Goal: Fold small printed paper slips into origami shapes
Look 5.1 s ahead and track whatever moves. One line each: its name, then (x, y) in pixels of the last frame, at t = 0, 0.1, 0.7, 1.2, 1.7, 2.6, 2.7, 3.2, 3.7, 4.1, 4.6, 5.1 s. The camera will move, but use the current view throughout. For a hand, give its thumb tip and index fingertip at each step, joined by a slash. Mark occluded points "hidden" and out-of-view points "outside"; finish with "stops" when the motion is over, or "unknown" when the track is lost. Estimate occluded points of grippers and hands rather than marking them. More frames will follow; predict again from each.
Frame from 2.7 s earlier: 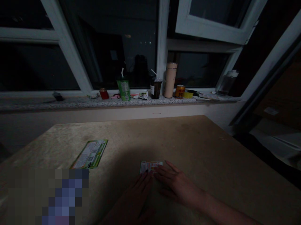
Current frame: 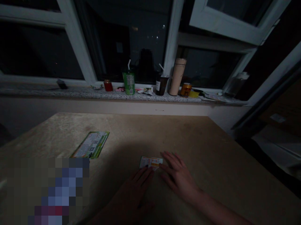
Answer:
small white printed paper slip: (151, 164) (151, 164) (151, 164) (151, 166) (151, 170) (153, 173) (153, 172) (152, 173) (153, 174) (154, 174) (155, 175) (156, 176)
left hand: (150, 204)/(155, 174) (150, 204)/(155, 174) (149, 204)/(155, 174) (147, 189)/(154, 177) (147, 184)/(155, 179) (140, 170)/(145, 170) (141, 171)/(147, 168) (145, 178)/(149, 168) (144, 179)/(155, 169) (147, 182)/(159, 171) (146, 183)/(157, 172) (143, 193)/(158, 173)
right hand: (163, 175)/(158, 166) (164, 174)/(159, 166) (161, 176)/(157, 165) (159, 177)/(156, 173) (160, 180)/(155, 178) (163, 175)/(155, 173) (163, 175)/(154, 174) (160, 179)/(153, 177) (160, 179)/(153, 178) (160, 178)/(156, 176) (160, 177)/(158, 177) (158, 184)/(162, 182)

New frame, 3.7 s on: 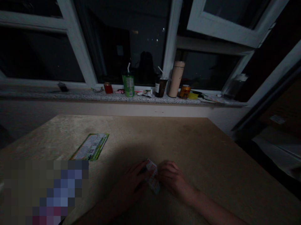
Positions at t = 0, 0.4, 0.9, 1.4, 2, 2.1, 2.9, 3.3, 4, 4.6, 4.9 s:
small white printed paper slip: (152, 176) (153, 176) (154, 177) (155, 178) (154, 175) (154, 174) (153, 172) (153, 171) stops
left hand: (143, 181)/(155, 171) (146, 184)/(158, 173) (145, 186)/(156, 174) (141, 196)/(157, 175) (145, 188)/(152, 180) (147, 186)/(152, 180) (141, 184)/(147, 175) (142, 189)/(156, 171) (145, 196)/(158, 174) (146, 197)/(157, 173) (148, 201)/(156, 173)
right hand: (158, 181)/(152, 180) (158, 180)/(155, 178) (159, 180)/(157, 179) (157, 186)/(161, 184) (157, 185)/(160, 178) (157, 183)/(160, 178) (157, 173)/(159, 174) (158, 172)/(158, 173) (158, 173)/(158, 173) (158, 174)/(156, 172) (158, 174)/(156, 172)

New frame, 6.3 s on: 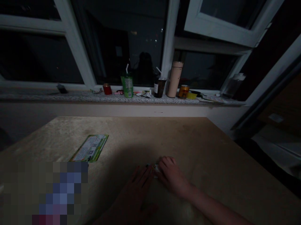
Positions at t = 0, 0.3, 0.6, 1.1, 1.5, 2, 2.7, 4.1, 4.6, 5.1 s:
left hand: (152, 207)/(156, 173) (152, 208)/(157, 171) (152, 209)/(157, 172) (153, 211)/(159, 174) (154, 212)/(160, 174) (154, 212)/(159, 174) (155, 212)/(163, 178) unknown
right hand: (157, 172)/(158, 171) (161, 172)/(159, 172) (160, 173)/(159, 171) (161, 174)/(159, 171) (161, 176)/(159, 172) (162, 172)/(159, 173) (162, 177)/(160, 174) stops

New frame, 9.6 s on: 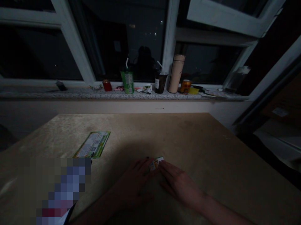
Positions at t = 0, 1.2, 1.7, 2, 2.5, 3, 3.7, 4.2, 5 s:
small white printed paper slip: (157, 164) (156, 164) (156, 164) (156, 164) (156, 164) (157, 163) (157, 164) (159, 165) (157, 174)
left hand: (152, 197)/(160, 169) (156, 206)/(160, 171) (156, 205)/(159, 170) (155, 206)/(159, 170) (152, 203)/(157, 170) (153, 206)/(159, 171) (156, 209)/(159, 171) (152, 182)/(159, 167) (150, 177)/(158, 172)
right hand: (163, 183)/(157, 167) (162, 182)/(156, 166) (161, 183)/(156, 166) (159, 187)/(156, 166) (161, 188)/(156, 166) (164, 181)/(157, 171) (168, 172)/(162, 169) (166, 174)/(159, 168) (162, 183)/(157, 181)

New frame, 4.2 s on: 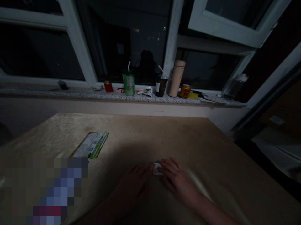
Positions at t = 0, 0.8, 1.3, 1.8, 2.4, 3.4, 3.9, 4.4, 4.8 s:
small white printed paper slip: (156, 169) (153, 178) (153, 184) (150, 184) (151, 181) (152, 179) stops
left hand: (148, 186)/(156, 171) (147, 181)/(155, 175) (143, 180)/(159, 174) (146, 179)/(150, 178) (148, 179)/(148, 168) (146, 176)/(149, 178) (148, 187)/(151, 184) (148, 187)/(150, 185) (148, 183)/(151, 184)
right hand: (162, 178)/(156, 171) (158, 187)/(153, 184) (159, 194)/(152, 188) (156, 195)/(149, 194) (156, 196)/(149, 188) (159, 188)/(153, 188) (159, 185)/(159, 185) (152, 174)/(157, 176) (151, 175)/(156, 173)

